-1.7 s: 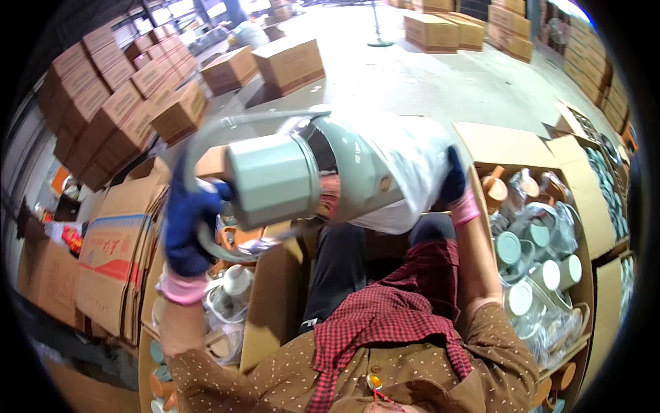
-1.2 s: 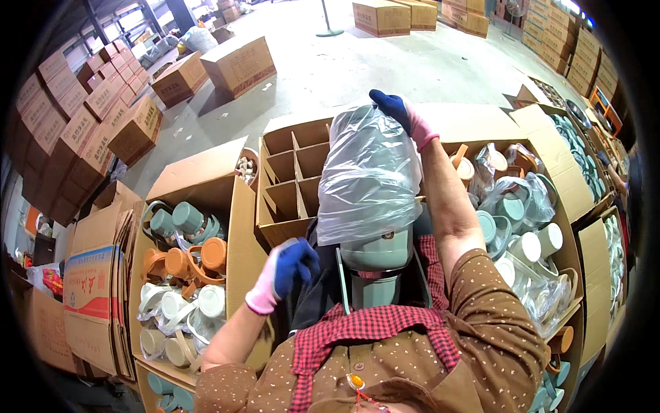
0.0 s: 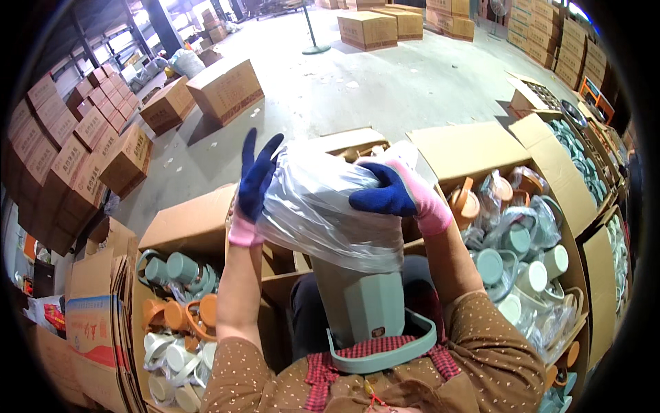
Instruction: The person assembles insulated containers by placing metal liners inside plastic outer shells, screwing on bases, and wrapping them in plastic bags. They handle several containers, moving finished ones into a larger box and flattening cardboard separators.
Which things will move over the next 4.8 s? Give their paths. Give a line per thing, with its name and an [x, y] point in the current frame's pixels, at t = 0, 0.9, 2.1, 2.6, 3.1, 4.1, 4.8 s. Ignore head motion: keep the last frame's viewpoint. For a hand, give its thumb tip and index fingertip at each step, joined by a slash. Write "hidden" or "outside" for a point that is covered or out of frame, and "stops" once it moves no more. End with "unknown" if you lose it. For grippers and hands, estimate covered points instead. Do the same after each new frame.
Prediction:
green thermos shell: [353, 271] [382, 223] [405, 226] [419, 247] [392, 250] [364, 237] [365, 233]
green screw-on base: hidden [374, 175] [424, 157] [431, 153] [443, 215] hidden [420, 131]
clear plastic bag: [330, 206] [310, 237] stops
silver thermos liner: hidden hidden hidden [364, 207] [351, 181] [354, 149] [377, 183]
left hand: [281, 172]/[274, 137] [301, 214]/[305, 211] [408, 145]/[399, 120] [366, 200]/[365, 195] [344, 178]/[345, 172] [316, 165]/[312, 146] [367, 170]/[373, 162]
right hand: [356, 189]/[353, 176] [400, 160]/[385, 166] [456, 152]/[431, 147] [462, 174]/[451, 168] [446, 199]/[442, 190] [411, 163]/[397, 158] [464, 122]/[454, 103]

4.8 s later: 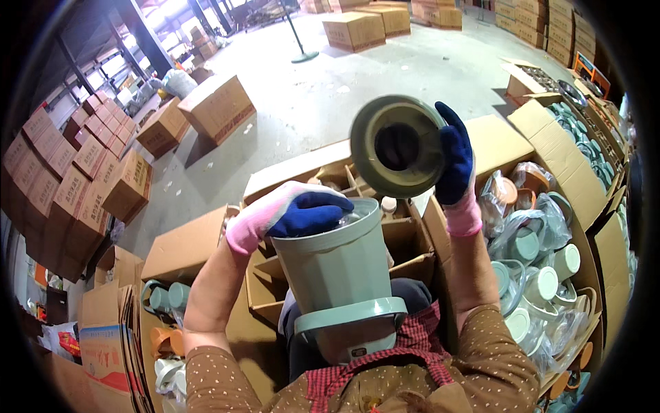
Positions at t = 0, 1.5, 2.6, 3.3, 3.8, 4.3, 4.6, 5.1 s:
green thermos shell: [338, 274] [328, 255] [346, 264] [375, 264] [358, 285] [347, 277] [357, 295] [351, 300]
green screw-on base: [398, 147] [319, 182] [348, 200] [378, 193] [399, 186] [359, 213] [305, 198] [327, 193]
clear plastic bag: [280, 280] [280, 280] [280, 280] [280, 280] [280, 280] [280, 280] [291, 272] [304, 263]
silver thermos liner: [349, 217] [292, 224] hidden hidden hidden hidden hidden hidden
left hand: [335, 205]/[344, 192] [274, 204]/[285, 153] [307, 196]/[309, 188] [277, 180]/[289, 180] [349, 198]/[345, 187] [321, 204]/[329, 195] [387, 205]/[386, 187] [354, 223]/[358, 206]
right hand: [449, 130]/[436, 107] [377, 138]/[342, 141] [440, 137]/[384, 175] [447, 152]/[398, 175] [440, 163]/[383, 189] [449, 171]/[385, 189] [443, 165]/[387, 189] [412, 163]/[383, 188]

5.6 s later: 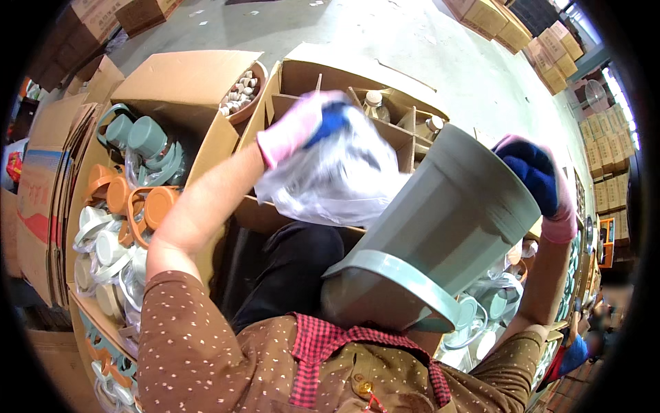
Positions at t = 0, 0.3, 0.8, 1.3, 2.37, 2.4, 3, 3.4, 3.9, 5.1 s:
green thermos shell: [433, 237] [440, 235] [439, 235] [421, 264] [192, 209] [176, 189] [115, 128] [162, 144] [186, 144] [186, 144]
green screw-on base: [490, 168] [494, 177] [479, 166] [471, 177] hidden hidden hidden hidden hidden hidden
clear plastic bag: [332, 173] [408, 107] [483, 128] [437, 222] [96, 171] [97, 155] [103, 174] [161, 165] hidden hidden
orange thermos shell: [488, 249] [488, 249] [488, 249] [488, 249] [488, 249] [488, 249] [488, 249] [488, 249] [488, 249] [465, 273]
left hand: [342, 118]/[349, 119] [424, 36]/[416, 34] [450, 110]/[449, 96] [398, 288]/[406, 275] [122, 131]/[137, 107] [121, 122]/[135, 103] [149, 132]/[152, 120] [157, 118]/[164, 113] [147, 156]/[152, 143] [392, 25]/[410, 35]
right hand: [502, 168]/[492, 164] [481, 152]/[477, 157] [511, 166]/[522, 151] [440, 303]/[447, 284] unknown

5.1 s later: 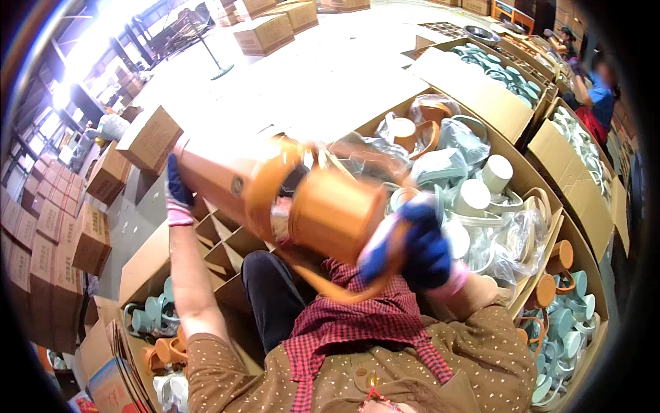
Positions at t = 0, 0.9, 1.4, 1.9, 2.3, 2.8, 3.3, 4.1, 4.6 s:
orange thermos shell: [278, 198] [270, 216] [267, 202] [273, 184] [311, 219] [301, 205] [293, 223] [276, 231] [275, 226]
orange screw-on base: [188, 160] [253, 169] [258, 162] [265, 132] [323, 125] [286, 150] [274, 165] [300, 145] [296, 113]
silver thermos liner: [241, 177] [241, 177] [241, 177] [248, 176] [253, 176] [263, 173] [212, 134] [244, 149] [261, 171]
left hand: [173, 157]/[188, 146] [198, 155]/[244, 146] [191, 168]/[228, 141] [235, 126]/[257, 126] [250, 168]/[240, 165] [265, 176]/[253, 167] [155, 150]/[158, 153] [214, 168]/[221, 158] [256, 164]/[257, 148]
right hand: [415, 235]/[390, 212] [266, 141]/[256, 153] [285, 138]/[275, 130] [304, 117]/[288, 114] [344, 125]/[348, 114] [302, 133]/[295, 138] [276, 161]/[278, 156] [306, 147]/[285, 137] [310, 88]/[312, 73]

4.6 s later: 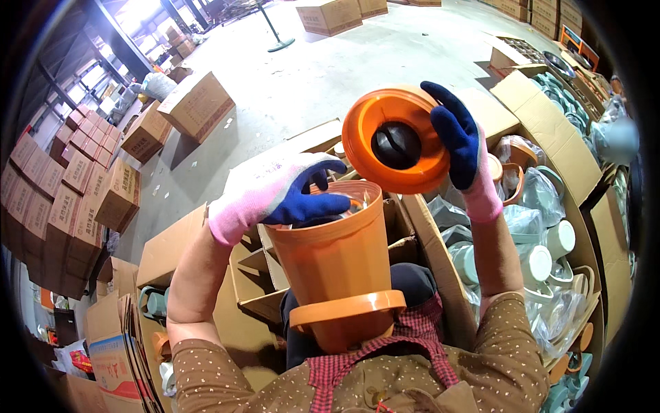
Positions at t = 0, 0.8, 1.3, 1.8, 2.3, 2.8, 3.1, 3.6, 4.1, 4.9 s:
orange thermos shell: [335, 268] [334, 275] [334, 275] [334, 275] [336, 275] [344, 275] [344, 264] [325, 277] [330, 275] [335, 278]
orange screw-on base: [397, 142] [233, 119] [313, 123] [320, 91] [310, 196] [323, 203] [355, 178] [312, 214] [316, 200] [341, 202]
silver thermos liner: [335, 210] [305, 223] [305, 223] [305, 223] hidden hidden hidden hidden hidden hidden
left hand: [332, 203]/[332, 173] [255, 194]/[210, 137] [283, 226]/[266, 172] [332, 172]/[311, 96] [257, 218]/[283, 178] [281, 210]/[299, 185] [331, 188]/[329, 166] [283, 216]/[297, 193] [246, 220]/[274, 190] [299, 220]/[301, 206]
right hand: [426, 116]/[424, 90] [279, 165]/[277, 69] [305, 153]/[294, 92] [331, 113]/[324, 75] [347, 188]/[326, 160] [364, 207]/[335, 179] [385, 116]/[330, 142] [355, 138]/[325, 177] [362, 152]/[339, 163] [396, 142]/[333, 173]

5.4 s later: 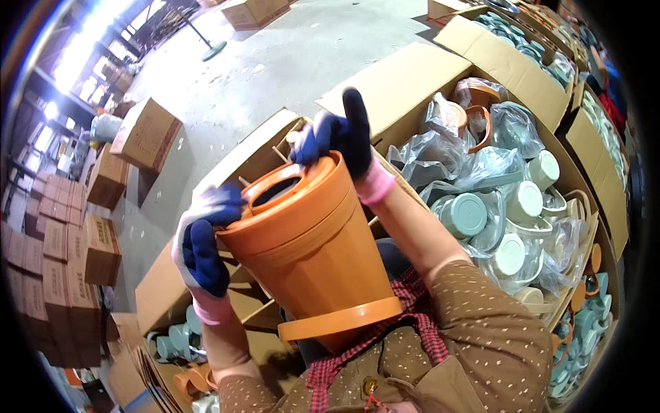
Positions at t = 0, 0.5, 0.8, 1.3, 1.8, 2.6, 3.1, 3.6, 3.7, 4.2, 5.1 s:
orange thermos shell: [320, 263] [294, 289] [283, 302] [377, 329] [359, 296] [319, 258] [302, 256] [330, 294] [337, 335] outside [423, 155]
orange screw-on base: [284, 201] [301, 203] [264, 225] [347, 254] [320, 237] [281, 201] [268, 183] hidden hidden hidden hidden
clear plastic bag: [425, 157] [425, 157] [425, 157] hidden hidden [361, 148] [302, 213] [302, 258] [299, 293] outside [450, 170]
left hand: [203, 231]/[227, 210] [259, 247]/[262, 213] [222, 233]/[238, 197] [310, 272]/[321, 241] [304, 216]/[310, 201] [320, 155]/[310, 139] [243, 293]/[235, 288] [333, 322]/[345, 302] [279, 298]/[277, 280] outside/[123, 142] [446, 219]/[445, 201]
right hand: [345, 100]/[308, 150] [303, 127]/[280, 172] [277, 178]/[250, 192] [353, 206]/[327, 217] [319, 178]/[315, 170] [299, 123]/[305, 125] [374, 269]/[366, 258] [361, 403]/[368, 381] [346, 366]/[334, 347] unknown

